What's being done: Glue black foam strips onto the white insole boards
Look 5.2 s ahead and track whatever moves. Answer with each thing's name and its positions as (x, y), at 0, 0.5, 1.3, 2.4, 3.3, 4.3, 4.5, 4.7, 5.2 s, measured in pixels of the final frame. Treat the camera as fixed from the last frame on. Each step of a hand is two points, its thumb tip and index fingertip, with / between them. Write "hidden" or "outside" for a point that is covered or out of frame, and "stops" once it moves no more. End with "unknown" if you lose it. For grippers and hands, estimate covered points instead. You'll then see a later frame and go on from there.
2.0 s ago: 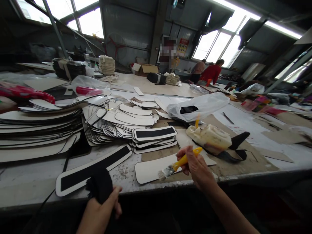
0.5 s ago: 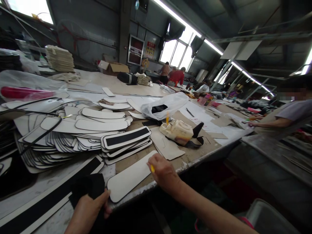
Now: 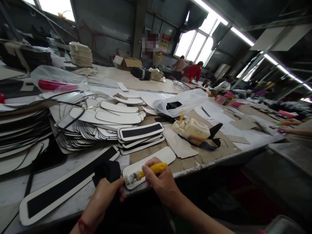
yellow-handled glue brush: (145, 173) (186, 157) (138, 187) (152, 187) (175, 176) (147, 160) stops
bunch of black foam strips: (108, 174) (100, 177) (114, 200) (124, 193) (99, 206) (104, 173) (105, 171) (106, 168) (107, 167)
black foam strip: hidden hidden hidden (126, 188) (141, 195) (143, 169) stops
left hand: (126, 176)/(123, 192) (121, 176)/(119, 189) (135, 199)/(135, 221) (140, 201)/(147, 214) (121, 207)/(118, 213) (123, 171)/(122, 187) (125, 171)/(123, 184) (128, 170)/(124, 186) (129, 168)/(123, 188)
right hand: (144, 167)/(145, 170) (176, 154)/(174, 160) (135, 184)/(140, 192) (128, 192)/(140, 190) (164, 173)/(161, 179) (142, 165)/(145, 168) stops

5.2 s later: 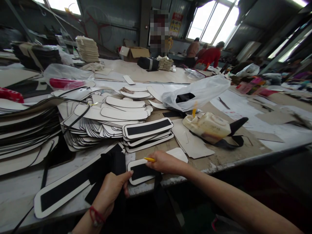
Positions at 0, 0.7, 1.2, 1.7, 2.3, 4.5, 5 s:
yellow-handled glue brush: (153, 161) (152, 158) (154, 159) (179, 152) (183, 153) hidden (200, 161)
bunch of black foam strips: (110, 168) (111, 167) (112, 166) (112, 168) (117, 165) hidden hidden
black foam strip: (151, 169) (150, 168) (151, 169) (155, 168) (156, 167) hidden (178, 163)
right hand: (148, 165)/(150, 167) (148, 163)/(151, 166) (149, 166)/(153, 167) (175, 159)/(177, 159) (173, 155)/(176, 152) unknown

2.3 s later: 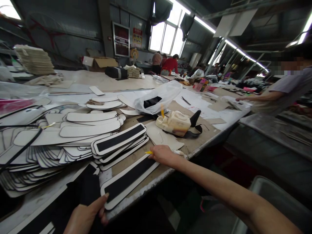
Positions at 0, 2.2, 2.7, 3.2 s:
yellow-handled glue brush: (158, 153) hidden (170, 157) (172, 168)
bunch of black foam strips: (85, 192) hidden hidden (61, 219)
white insole board: (134, 177) (134, 177) (134, 177) (128, 184)
black foam strip: (134, 177) hidden (152, 165) (127, 187)

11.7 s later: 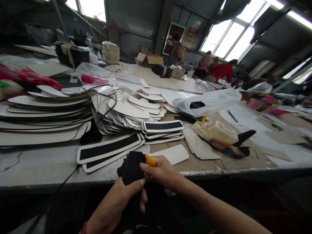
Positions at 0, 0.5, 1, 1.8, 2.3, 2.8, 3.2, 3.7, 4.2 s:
yellow-handled glue brush: (156, 169) (182, 170) (184, 195) (170, 156) (163, 153) (164, 153) (187, 148) (189, 151) (186, 151)
bunch of black foam strips: (133, 170) (122, 177) (143, 177) (126, 159) (129, 156) (127, 156) (127, 154) stops
black foam strip: (136, 168) (152, 171) (171, 170) (160, 164) (159, 161) stops
left hand: (146, 176)/(147, 198) (137, 182)/(135, 193) (160, 189)/(150, 199) (144, 160)/(141, 174) (146, 159)/(141, 174) (146, 161)/(141, 174) (142, 161)/(136, 179) stops
right hand: (141, 166)/(147, 178) (170, 156)/(173, 169) (172, 193)/(158, 176) (165, 161)/(172, 164) (160, 159)/(164, 161) (161, 159)/(165, 161) (184, 153)/(187, 156) (179, 152)/(181, 151) (179, 152)/(180, 152)

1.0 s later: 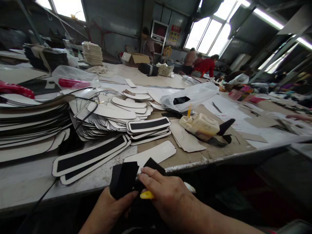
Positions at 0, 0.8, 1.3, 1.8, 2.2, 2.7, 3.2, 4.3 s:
yellow-handled glue brush: (163, 192) (154, 154) (149, 152) (149, 152) (172, 144) (175, 146) (173, 147) (185, 151)
bunch of black foam strips: (123, 180) (107, 164) (112, 160) (109, 161) (109, 159) (111, 157) (112, 158) (109, 159)
black foam strip: (151, 169) (145, 164) (144, 161) (144, 161) (146, 160) (146, 161) (147, 161) (149, 159)
left hand: (140, 189)/(131, 202) (127, 162)/(124, 177) (130, 161)/(125, 177) (130, 163)/(125, 177) (126, 163)/(119, 183) stops
right hand: (151, 193)/(138, 177) (149, 160)/(156, 162) (145, 158)/(150, 160) (146, 159)/(151, 159) (169, 149)/(172, 151) (166, 148)/(168, 148) (166, 149)/(168, 148) (168, 143)/(175, 147)

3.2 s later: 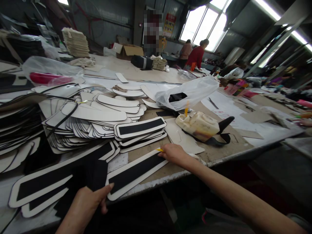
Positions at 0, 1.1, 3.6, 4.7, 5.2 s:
yellow-handled glue brush: (168, 152) (183, 160) (109, 112) (144, 103) (149, 154)
bunch of black foam strips: (92, 177) (86, 180) hidden outside (60, 203)
white insole board: (138, 173) (139, 173) hidden (56, 174) (56, 174)
black foam strip: (138, 173) (140, 171) hidden (56, 174) (56, 174)
white insole board: hidden hidden (101, 116) (127, 122) (140, 174)
right hand: (161, 155)/(163, 153) (163, 151)/(171, 154) (105, 123)/(112, 115) (136, 118)/(139, 114) (149, 165)/(149, 161)

